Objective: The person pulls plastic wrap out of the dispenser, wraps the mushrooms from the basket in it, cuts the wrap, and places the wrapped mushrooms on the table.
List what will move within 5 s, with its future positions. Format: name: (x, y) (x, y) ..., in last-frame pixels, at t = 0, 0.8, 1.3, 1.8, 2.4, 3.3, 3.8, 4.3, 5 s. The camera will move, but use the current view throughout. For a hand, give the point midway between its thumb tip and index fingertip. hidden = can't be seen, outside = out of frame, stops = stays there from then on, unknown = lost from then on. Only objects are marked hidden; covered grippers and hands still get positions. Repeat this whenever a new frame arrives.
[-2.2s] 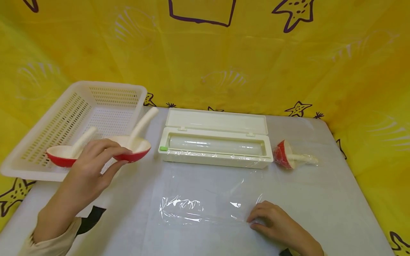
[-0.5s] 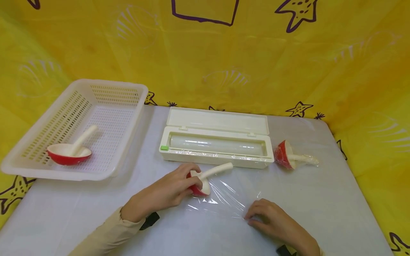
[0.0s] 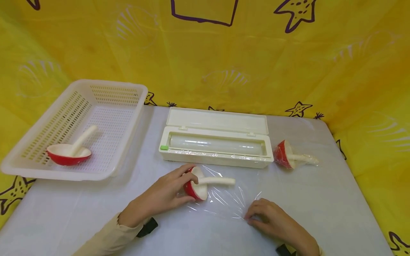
red and white mushroom-shaped spoon: (203, 183) (207, 179) (206, 179) (206, 180) (206, 180) (206, 180) (204, 175) stops
sheet of clear plastic wrap: (217, 195) (216, 193) (216, 192) (216, 192) (215, 192) (214, 185) (214, 178) (214, 174) (213, 173)
left hand: (192, 194) (199, 179) (197, 178) (195, 179) (173, 203) (167, 194) (173, 177) (179, 165) (191, 168)
right hand: (244, 224) (247, 222) (246, 221) (246, 221) (245, 221) (249, 209) (250, 193) (243, 175) (225, 174)

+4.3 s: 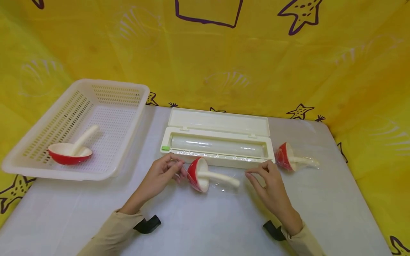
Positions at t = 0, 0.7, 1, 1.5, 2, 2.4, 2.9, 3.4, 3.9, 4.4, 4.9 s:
red and white mushroom-shaped spoon: (206, 176) (207, 175) (207, 177) (209, 179) (213, 174) (213, 172) (216, 167) (219, 165) (220, 162) (219, 152) (216, 137)
sheet of clear plastic wrap: (216, 176) (215, 175) (215, 178) (216, 179) (220, 176) (221, 174) (224, 170) (225, 169) (225, 165) (226, 156) (224, 142)
left hand: (181, 166) (192, 169) (195, 171) (192, 173) (196, 170) (198, 172) (204, 172) (209, 169) (211, 163) (210, 153) (210, 138)
right hand: (245, 176) (226, 176) (225, 184) (232, 187) (235, 185) (235, 181) (236, 176) (236, 175) (236, 174) (239, 162) (238, 145)

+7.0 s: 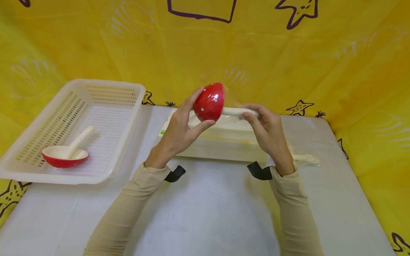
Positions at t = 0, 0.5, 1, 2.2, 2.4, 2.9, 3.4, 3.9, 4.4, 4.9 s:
red and white mushroom-shaped spoon: (216, 105) (216, 98) (215, 90) (215, 160) (215, 174) (217, 196) (219, 193) (218, 192) (213, 194) (213, 196)
sheet of clear plastic wrap: (224, 113) (224, 107) (223, 100) (222, 167) (222, 179) (222, 194) (223, 191) (223, 191) (220, 191) (217, 194)
white plastic wrap dispenser: (217, 136) (217, 139) (217, 144) (214, 151) stops
left hand: (207, 105) (207, 99) (206, 91) (206, 157) (207, 172) (206, 186) (209, 188) (206, 188) (202, 189) (174, 168)
right hand: (241, 112) (241, 105) (241, 97) (240, 168) (238, 183) (232, 207) (231, 203) (225, 198) (223, 196) (208, 172)

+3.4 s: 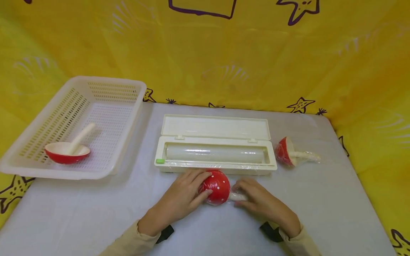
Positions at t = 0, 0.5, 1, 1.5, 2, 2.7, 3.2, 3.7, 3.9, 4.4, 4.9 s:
green slide cutter: (160, 161) (160, 161) (160, 161) (160, 161) (160, 161) (159, 160) (159, 161) (167, 162) (170, 161) (183, 162) (196, 162)
left hand: (209, 185) (207, 184) (202, 185) (175, 164) (163, 155) stops
right hand: (231, 200) (225, 194) (224, 192) (208, 169) (179, 160) (157, 160) (156, 162) (165, 164) (168, 164) (182, 164) (195, 165)

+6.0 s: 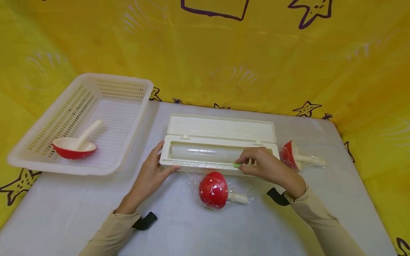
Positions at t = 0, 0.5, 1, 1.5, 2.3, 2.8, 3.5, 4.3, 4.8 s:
green slide cutter: (237, 166) (253, 167) (255, 167) (264, 168) (277, 169) stops
left hand: (169, 154) (169, 154) (169, 154) (169, 154) (170, 154) (173, 159) (181, 175) (206, 179) (209, 178)
right hand: (236, 168) (253, 170) (255, 171) (266, 172) (281, 175) (275, 170) (263, 181) (245, 182) (232, 182)

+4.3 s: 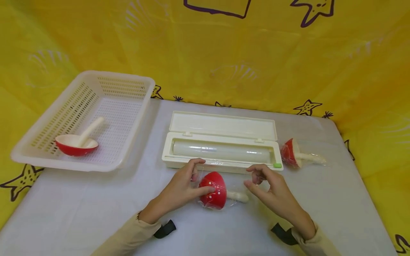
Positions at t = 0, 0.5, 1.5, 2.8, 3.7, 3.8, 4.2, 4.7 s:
red and white mushroom-shaped spoon: (218, 192) (219, 190) (216, 191) (217, 186) (222, 186) (226, 188) (257, 189) (288, 187)
sheet of clear plastic wrap: (224, 187) (222, 188) (219, 191) (216, 186) (222, 187) (226, 188) (255, 190) (286, 189)
left hand: (207, 177) (210, 175) (211, 182) (204, 188) (212, 188) (212, 188) (202, 181) (176, 157)
right hand: (245, 179) (233, 179) (220, 191) (222, 191) (231, 188) (235, 189) (265, 191) (297, 189)

